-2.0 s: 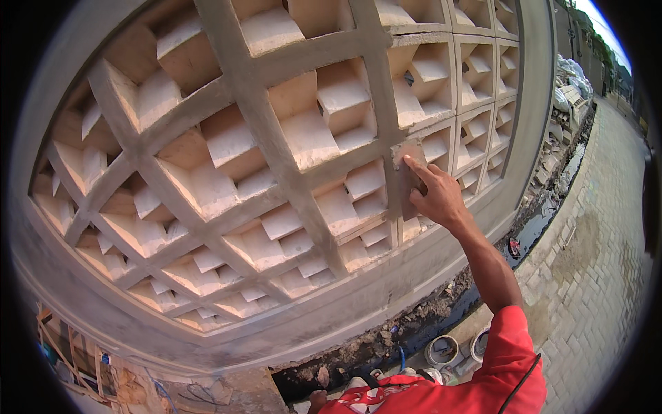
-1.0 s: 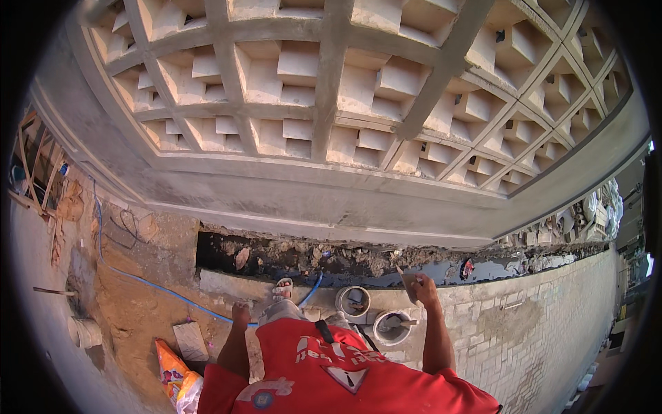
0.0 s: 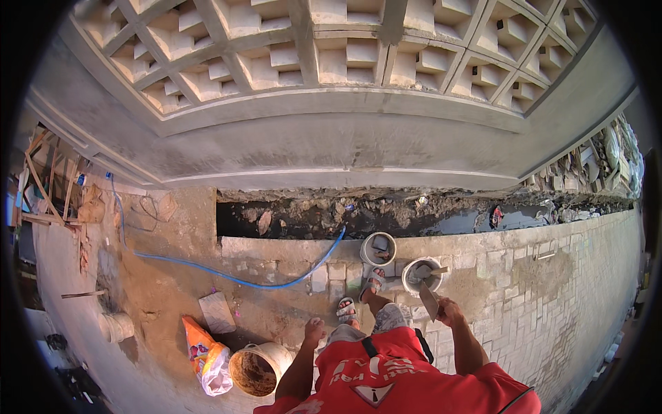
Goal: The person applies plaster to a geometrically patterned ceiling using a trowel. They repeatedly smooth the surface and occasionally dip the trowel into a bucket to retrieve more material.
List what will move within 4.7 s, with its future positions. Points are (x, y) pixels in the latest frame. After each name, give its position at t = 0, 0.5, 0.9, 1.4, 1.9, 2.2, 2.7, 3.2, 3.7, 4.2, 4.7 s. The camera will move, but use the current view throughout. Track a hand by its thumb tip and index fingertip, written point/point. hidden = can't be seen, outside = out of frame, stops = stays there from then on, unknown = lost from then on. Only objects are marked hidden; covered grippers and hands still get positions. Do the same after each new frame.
rectangular plastering trowel with wooden handle: (429, 302) (430, 288) (422, 262) (406, 217) (381, 156) (322, 104) (345, 101) (460, 117) (451, 181) (415, 280) (370, 255)
left hand: (321, 320)/(319, 319) (343, 281)/(338, 274) (346, 242)/(342, 236) (344, 233)/(342, 229) (339, 255)/(337, 253) (331, 261)/(328, 258) (323, 274)/(316, 268) (321, 258)/(315, 251) (313, 263)/(309, 260) (332, 286)/(329, 279) (342, 299)/(338, 290)
right hand: (439, 301)/(435, 299) (435, 286)/(435, 282) (439, 289)/(438, 289) (416, 265)/(416, 264) (402, 164)/(398, 147) (346, 112)/(335, 95) (366, 107)/(358, 93) (473, 120)/(473, 110) (467, 182)/(467, 172) (423, 281)/(425, 279) (370, 253)/(370, 255)

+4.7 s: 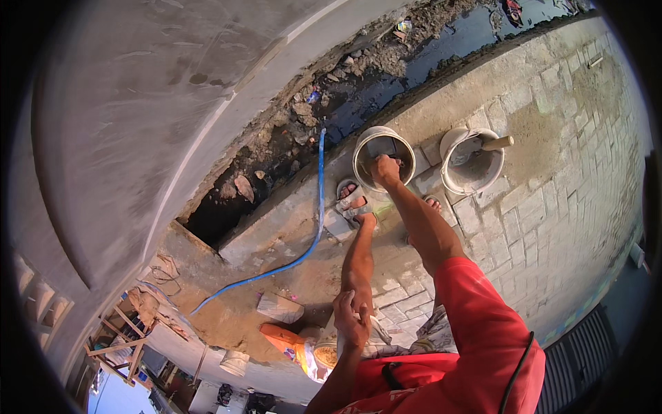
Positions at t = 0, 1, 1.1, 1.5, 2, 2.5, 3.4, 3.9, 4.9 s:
rectangular plastering trowel with wooden handle: (376, 165) (503, 298) (506, 302) (507, 265) (519, 244) (511, 252) (507, 232) (536, 198) (567, 206)
paintbrush with yellow bristles: (387, 166) (387, 168) (379, 176) (371, 203) hidden hidden hidden hidden hidden
left hand: (365, 303)/(352, 292) (382, 171)/(386, 172) (379, 183)/(383, 184) (370, 220)/(357, 203) unknown
right hand: (374, 163)/(377, 164) (513, 300)/(513, 296) (518, 302)/(516, 298) (520, 261)/(517, 255) (538, 248)/(535, 237) (528, 256)/(524, 245) (525, 237)/(519, 226) (554, 201)/(547, 190) (581, 205)/(574, 198)

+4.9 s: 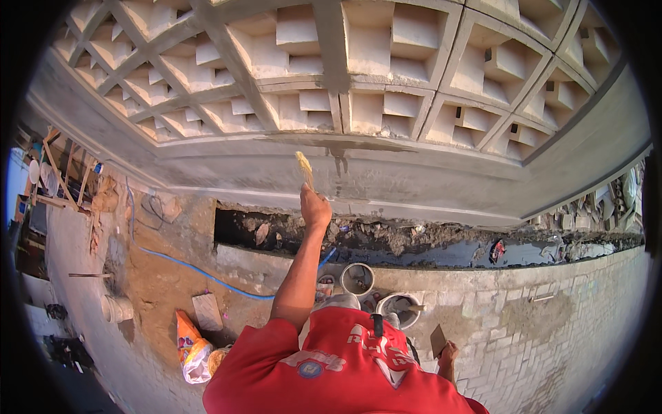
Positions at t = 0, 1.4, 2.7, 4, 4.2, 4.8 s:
rectangular plastering trowel with wooden handle: (439, 341) (440, 349) (393, 360) (393, 317) (394, 314) (388, 312)
paintbrush with yellow bristles: (306, 172) (281, 214) (351, 292) (352, 279) stops
left hand: (320, 195)/(308, 185) (288, 224)/(283, 225) (346, 299)/(343, 297) (338, 320)/(340, 315) (340, 315)/(341, 310) (345, 313)/(345, 309)
right hand: (448, 341)/(446, 339) (450, 349)/(450, 347) (401, 362)/(401, 363) (399, 321)/(399, 319) (399, 319)/(399, 316) (393, 317)/(393, 314)

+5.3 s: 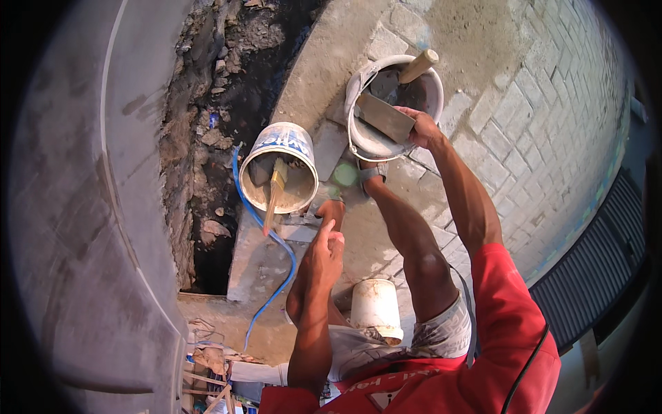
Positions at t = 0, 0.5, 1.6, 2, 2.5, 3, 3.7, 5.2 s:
rectangular plastering trowel with wooden handle: (385, 118) (454, 165) hidden hidden hidden hidden hidden hidden
left hand: (341, 239)/(333, 223) (341, 232)/(333, 216) (293, 333)/(291, 327) (247, 373)/(238, 361) unknown
right hand: (403, 111)/(392, 109) (450, 142)/(432, 140) unknown

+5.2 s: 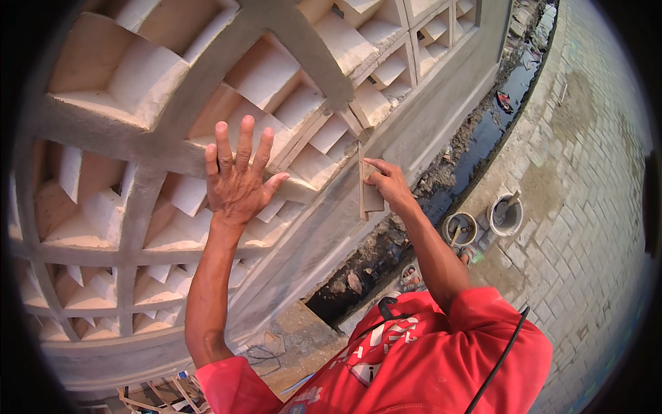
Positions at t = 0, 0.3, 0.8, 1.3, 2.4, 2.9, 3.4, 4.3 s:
rectangular plastering trowel with wooden handle: (368, 183) (350, 157) (356, 160) (337, 167) (340, 174) (353, 162) (349, 174) (401, 148)
right hand: (370, 179)/(364, 160) (358, 155)/(363, 133) (362, 159)/(362, 140) (344, 166)/(349, 144) (347, 169)/(348, 145) (361, 163)/(362, 143) (355, 169)/(356, 146) (411, 146)/(397, 127)

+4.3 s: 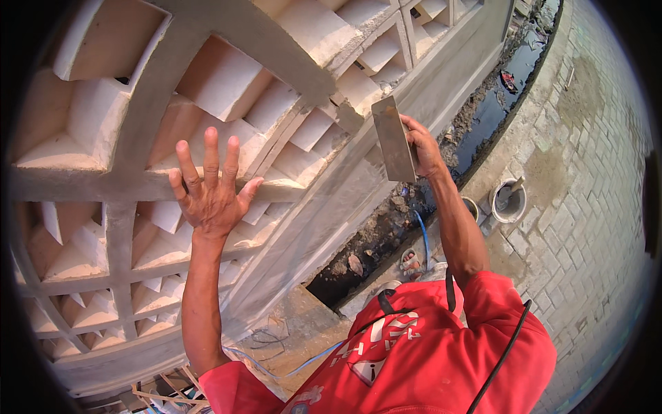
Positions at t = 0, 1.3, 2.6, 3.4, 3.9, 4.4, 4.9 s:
rectangular plastering trowel with wooden handle: (394, 140) (388, 127) (330, 144) (321, 136) (317, 168) (339, 143) (331, 168)
right hand: (405, 138)/(390, 117) (397, 120)/(374, 103) (338, 140)/(344, 119) (330, 138)/(337, 113) (328, 159)/(331, 133) (347, 143)/(354, 121) (339, 168)/(340, 146)

